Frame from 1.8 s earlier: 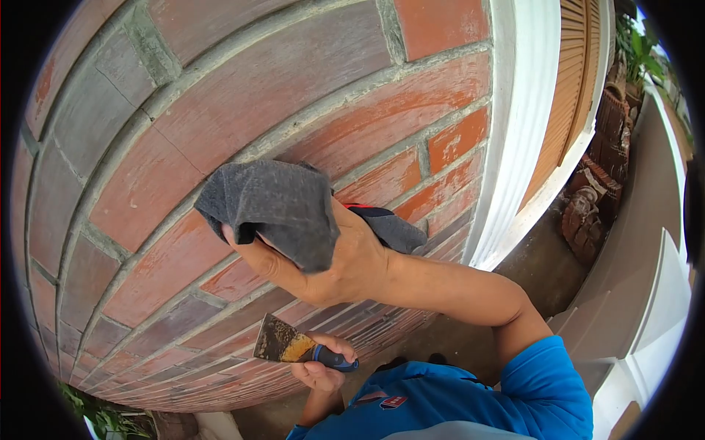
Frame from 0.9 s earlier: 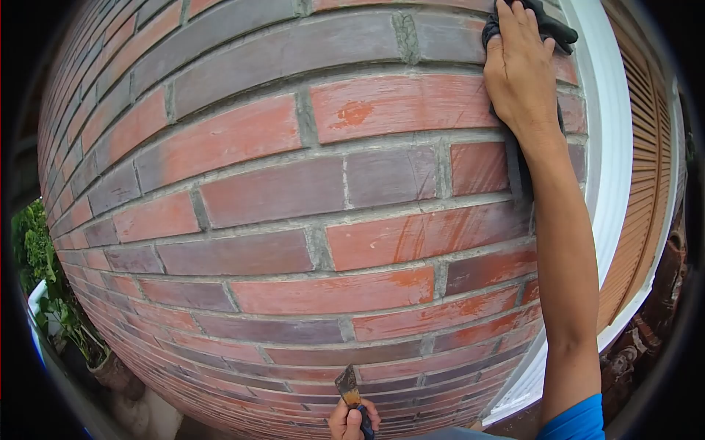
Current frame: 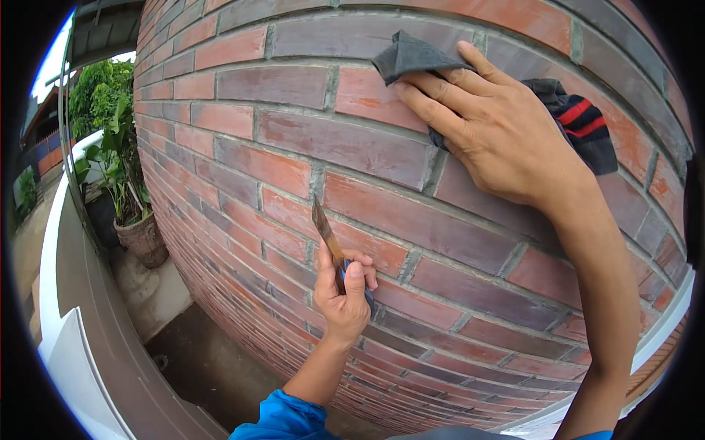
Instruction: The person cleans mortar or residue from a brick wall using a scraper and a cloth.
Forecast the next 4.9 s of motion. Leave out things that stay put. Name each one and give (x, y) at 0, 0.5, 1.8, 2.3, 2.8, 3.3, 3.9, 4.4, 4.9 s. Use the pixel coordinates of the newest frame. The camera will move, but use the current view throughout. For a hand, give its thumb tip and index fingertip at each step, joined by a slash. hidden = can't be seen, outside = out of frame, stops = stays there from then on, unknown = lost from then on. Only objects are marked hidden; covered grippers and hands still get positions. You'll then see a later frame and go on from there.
dark gray cloth: (424, 60) (489, 294) hidden hidden hidden (221, 212) (198, 196) (179, 196) (167, 167)
rusty scraper with blue handle: (335, 249) (320, 278) hidden hidden hidden (125, 194) (106, 175) (145, 205) (156, 211)
left hand: (352, 265)/(334, 231) (334, 295)/(311, 261) unknown
right hand: (464, 120)/(418, 77) (483, 316)/(467, 293) unknown

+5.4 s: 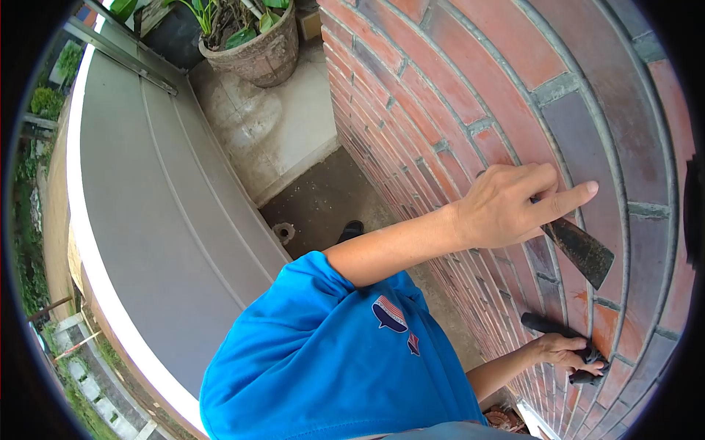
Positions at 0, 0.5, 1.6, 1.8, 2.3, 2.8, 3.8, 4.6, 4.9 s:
dark gray cloth: (586, 359) (574, 336) (581, 383) (585, 326) (625, 351) (616, 341) (579, 331) (558, 365) (539, 321)
rusty scraper with blue handle: (564, 236) (554, 238) (536, 223) (534, 221) (462, 144) (459, 129) (461, 130) (467, 135) (469, 137)
left hand: (548, 203)/(591, 178) (540, 206)/(581, 192) (559, 213)/(571, 182) (558, 216)/(570, 175) (494, 163)/(500, 110) (488, 157)/(504, 118) (492, 150)/(499, 137) stops
right hand: (588, 340)/(605, 358) (566, 320)/(586, 346) (581, 376)/(582, 390) (567, 312)/(591, 333) (631, 361)/(638, 380) (624, 362)/(633, 383) (574, 325)/(589, 346) (571, 384)/(570, 387) (539, 313)/(547, 331)

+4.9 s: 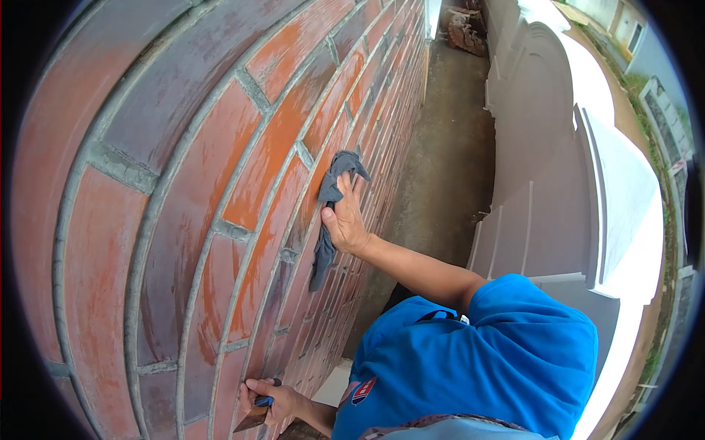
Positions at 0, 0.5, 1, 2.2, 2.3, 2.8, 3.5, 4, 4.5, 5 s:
dark gray cloth: (333, 192) (357, 113) (352, 133) (349, 254) (350, 251) (339, 243) (336, 240) (311, 272) (323, 236) (329, 228)
right hand: (326, 205)/(336, 166) (360, 96)/(371, 78) (343, 138)/(358, 113) (335, 271)/(340, 263) (338, 272)/(340, 266) (336, 270)/(332, 261) (344, 242)/(343, 236) (316, 279)/(317, 276) (315, 260)/(319, 254) (329, 230)/(330, 227)

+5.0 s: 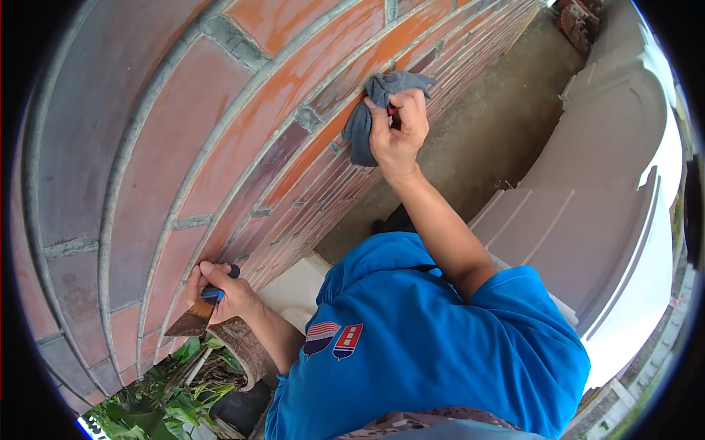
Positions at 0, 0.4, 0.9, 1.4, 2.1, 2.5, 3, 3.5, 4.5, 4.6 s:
dark gray cloth: (372, 110) (321, 157) (287, 199) (292, 202) (408, 81) (471, 27) (479, 19) (473, 32) (419, 49) (458, 21)
left hand: (204, 263)/(197, 267) (205, 263)/(198, 268) (206, 262)/(197, 268) (205, 262)/(199, 266) (202, 262)/(202, 267) (198, 264)/(201, 266) (199, 263)/(200, 266) (199, 262)/(203, 265) (206, 274)/(203, 273) (211, 276)/(206, 274)
right hand: (371, 113)/(376, 109) (326, 160)/(323, 158) (282, 218)/(275, 216) (289, 229)/(278, 225) (409, 77)/(419, 77) (475, 19)/(482, 23) (478, 7)/(489, 17) (473, 16)/(483, 23) (390, 64)/(398, 33) (438, 18)/outside

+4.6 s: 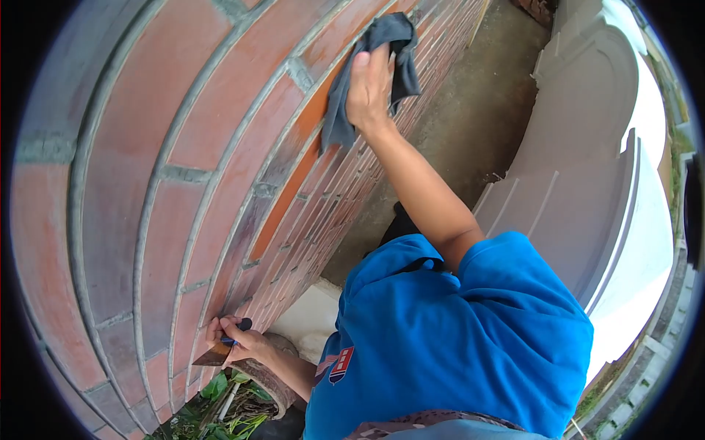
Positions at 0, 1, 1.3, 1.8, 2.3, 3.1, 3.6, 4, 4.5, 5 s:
dark gray cloth: (374, 60) (272, 244) (240, 248) (254, 231) (250, 227) (194, 312) (206, 305) (211, 321) (233, 207) (247, 184)
rusty scraper with blue handle: (221, 348) (235, 355) (236, 374) (237, 380) (240, 381) (239, 392) (241, 399) (230, 390) (219, 370) (219, 371)
left hand: (220, 320)/(216, 318) (236, 331)/(228, 329) (234, 350)/(227, 351) (234, 362)/(228, 362) (236, 362)/(230, 363) (231, 374)/(225, 376) (230, 379)/(225, 382) (222, 367)/(216, 370) (212, 351)/(208, 354) (213, 351)/(208, 352)
right hand: (351, 68)/(359, 41) (248, 261)/(253, 222) (219, 304)/(214, 278) (228, 260)/(237, 215) (222, 250)/(240, 204) (190, 339)/(179, 322) (199, 318)/(183, 304) (208, 337)/(194, 329) (211, 246)/(230, 186) (229, 212)/(250, 156)

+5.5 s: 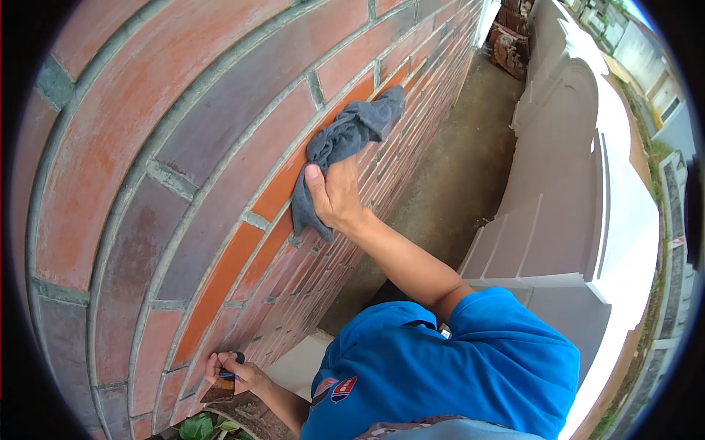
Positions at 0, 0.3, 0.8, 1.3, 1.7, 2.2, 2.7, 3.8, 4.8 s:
dark gray cloth: (342, 141) (369, 104) (329, 144) (342, 119) (346, 119) (229, 305) (220, 336) (179, 421) (283, 206)
rusty scraper with blue handle: (225, 382) (224, 381) (227, 380) (228, 379) (230, 380) (241, 405) (245, 432) outside (232, 429)
left hand: (218, 356)/(213, 355) (218, 356)/(213, 355) (219, 354)/(214, 354) (221, 354)/(215, 354) (223, 353)/(216, 355) (226, 374)/(218, 377) (227, 403)/(221, 406) outside (218, 403)/(213, 407)
right hand: (317, 155)/(333, 125) (333, 120)/(345, 98) (294, 178)/(301, 153) (302, 150)/(315, 124) (319, 129)/(325, 129) (217, 340)/(202, 341) (209, 358)/(203, 349) (183, 426)/(165, 433) (251, 219)/(257, 195)

